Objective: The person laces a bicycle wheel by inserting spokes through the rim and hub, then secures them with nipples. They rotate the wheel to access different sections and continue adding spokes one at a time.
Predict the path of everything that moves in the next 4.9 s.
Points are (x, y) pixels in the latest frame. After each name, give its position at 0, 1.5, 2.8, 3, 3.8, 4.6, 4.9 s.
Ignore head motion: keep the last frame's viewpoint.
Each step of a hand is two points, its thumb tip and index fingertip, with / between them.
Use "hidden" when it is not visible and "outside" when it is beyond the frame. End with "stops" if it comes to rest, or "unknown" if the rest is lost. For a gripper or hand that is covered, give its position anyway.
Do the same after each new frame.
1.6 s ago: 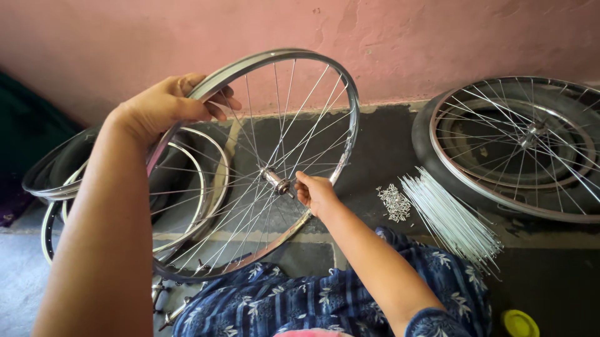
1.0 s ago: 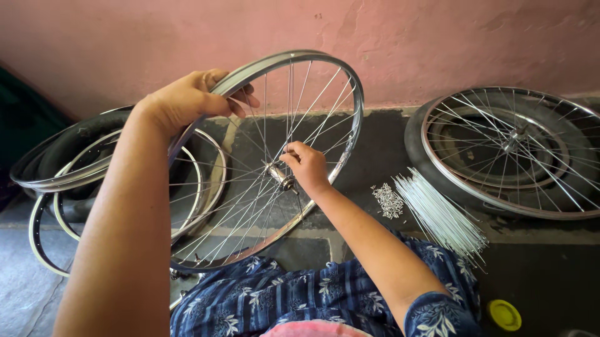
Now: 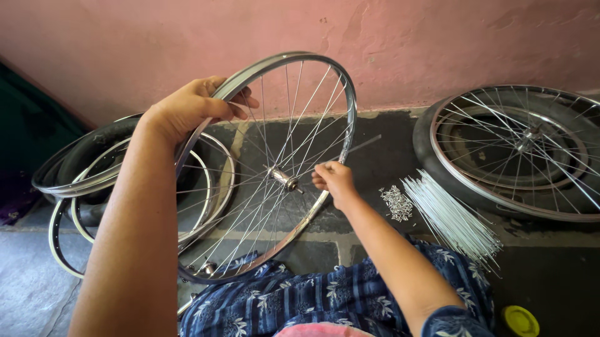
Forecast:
partly laced silver bicycle wheel: (277, 175) (271, 165) (264, 172) (263, 183) (263, 190) (261, 186) (260, 187)
left hand: (227, 116)/(249, 97) (202, 110)/(220, 89) (306, 178)/(277, 137) (326, 211)/(289, 176) (313, 213)/(320, 215) (320, 207)/(324, 203) (319, 208)/(324, 203)
right hand: (314, 164)/(314, 166) (402, 199)/(400, 201) (332, 273)/(332, 268) (329, 293)/(327, 287) (363, 298)/(361, 291) (324, 210)/(316, 199) (322, 214)/(313, 204)

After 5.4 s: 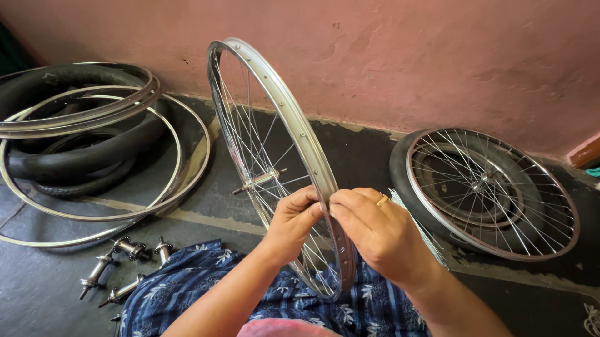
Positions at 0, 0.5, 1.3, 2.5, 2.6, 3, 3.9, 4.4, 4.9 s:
partly laced silver bicycle wheel: (272, 176) (267, 178) (263, 180) (266, 177) (267, 177) (270, 179) (265, 173) (259, 157) (260, 151)
left hand: (326, 206)/(332, 201) (322, 209)/(328, 201) (323, 209)/(328, 204) (338, 239)/(320, 196) (337, 240)/(324, 195) (337, 242)/(331, 194) (270, 234)/(282, 175) (199, 197)/(200, 142) (187, 203)/(191, 147)
right hand: (340, 223)/(332, 203) (342, 226)/(329, 207) (336, 222)/(329, 208) (336, 223)/(327, 208) (338, 225)/(329, 210) (339, 225)/(329, 211) (334, 204)/(337, 190) (284, 180)/(285, 173) (282, 139)/(284, 143)

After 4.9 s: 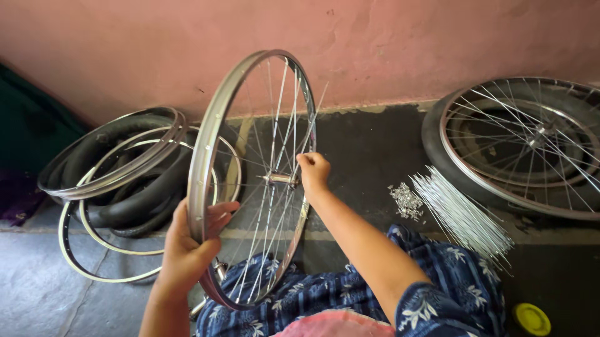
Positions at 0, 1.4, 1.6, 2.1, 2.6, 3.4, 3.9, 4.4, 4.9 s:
partly laced silver bicycle wheel: (269, 178) (267, 170) (264, 171) (271, 172) (267, 171) (258, 172) (264, 157) (261, 155) (281, 167)
left hand: (214, 241)/(206, 191) (232, 246)/(229, 199) (230, 246)/(224, 200) (225, 248)/(220, 205) (260, 273)/(236, 249) (234, 236)/(226, 193) (235, 231)/(224, 188) (250, 214)/(245, 173) (336, 212)/(320, 179)
right hand: (295, 151)/(298, 154) (256, 160)/(262, 140) (249, 165)/(253, 127) (235, 142)/(247, 111) (252, 152)/(248, 155) (321, 183)/(317, 172) (392, 201)/(396, 201) (382, 194)/(382, 188) (333, 296)/(332, 288)

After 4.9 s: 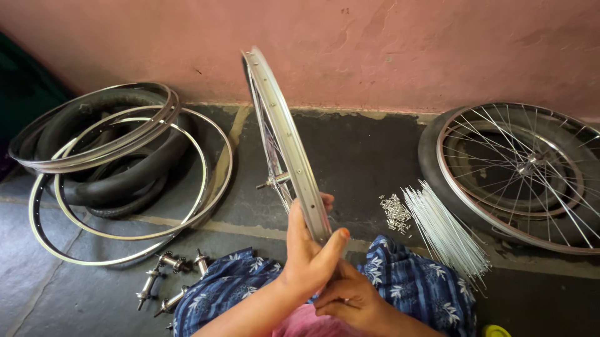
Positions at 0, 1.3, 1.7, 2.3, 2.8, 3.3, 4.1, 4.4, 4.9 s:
partly laced silver bicycle wheel: (284, 178) (307, 185) (308, 184) (303, 185) (302, 186) (305, 185) (304, 184) (297, 182) (259, 179)
left hand: (338, 235)/(325, 198) (358, 235)/(360, 236) (362, 231)/(364, 231) (358, 232)/(362, 231) (361, 231)/(368, 231) (361, 231)/(369, 233) (358, 228)/(365, 234) (337, 238)/(328, 197) (208, 248)/(203, 215)
right hand: (321, 315)/(321, 307) (389, 249)/(388, 238) (377, 235)/(377, 225) (375, 246)/(373, 236) (380, 255)/(381, 241) (369, 281)/(393, 264) (363, 282)/(387, 267) (332, 285)/(357, 254) (296, 224)/(292, 212)

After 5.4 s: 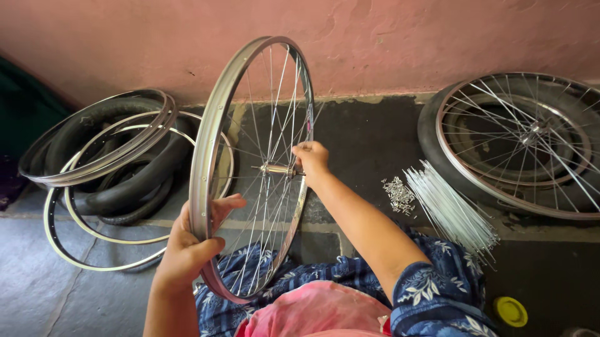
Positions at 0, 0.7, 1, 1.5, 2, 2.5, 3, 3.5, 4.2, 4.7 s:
partly laced silver bicycle wheel: (266, 169) (266, 171) (268, 171) (268, 172) (268, 172) (267, 176) (272, 160) (276, 155) (291, 156) (301, 176)
left hand: (218, 246)/(216, 212) (221, 244)/(221, 202) (226, 246)/(231, 198) (229, 259)/(232, 215) (259, 257)/(230, 221) (236, 243)/(234, 193) (233, 253)/(228, 210) (230, 238)/(226, 193) (308, 200)/(299, 155) (337, 216)/(346, 209)
right hand: (292, 144)/(297, 143) (260, 185)/(232, 167) (261, 165)/(270, 170) (264, 154)/(258, 147) (260, 171)/(255, 165) (314, 177)/(308, 170) (394, 202)/(392, 197) (395, 189)/(397, 191) (350, 253)/(350, 250) (357, 304)/(357, 296)

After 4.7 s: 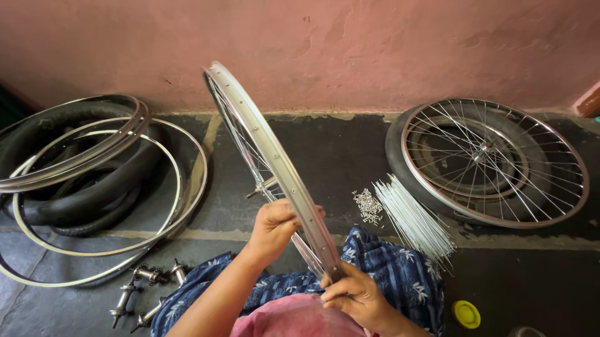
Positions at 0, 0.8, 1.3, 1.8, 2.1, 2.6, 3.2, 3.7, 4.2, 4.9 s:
left hand: (307, 219)/(316, 212) (314, 217)/(320, 216) (316, 216)/(323, 210) (314, 215)/(320, 213) (313, 216)/(319, 212) (313, 216)/(322, 218) (307, 218)/(315, 217) (309, 220)/(317, 217) (311, 217)/(321, 218) (293, 191)/(299, 191)
right hand: (325, 305)/(326, 297) (370, 246)/(368, 239) (327, 220)/(323, 209) (324, 228)/(319, 217) (321, 229)/(315, 219) (333, 233)/(330, 221) (332, 281)/(348, 252) (327, 279)/(343, 253) stops

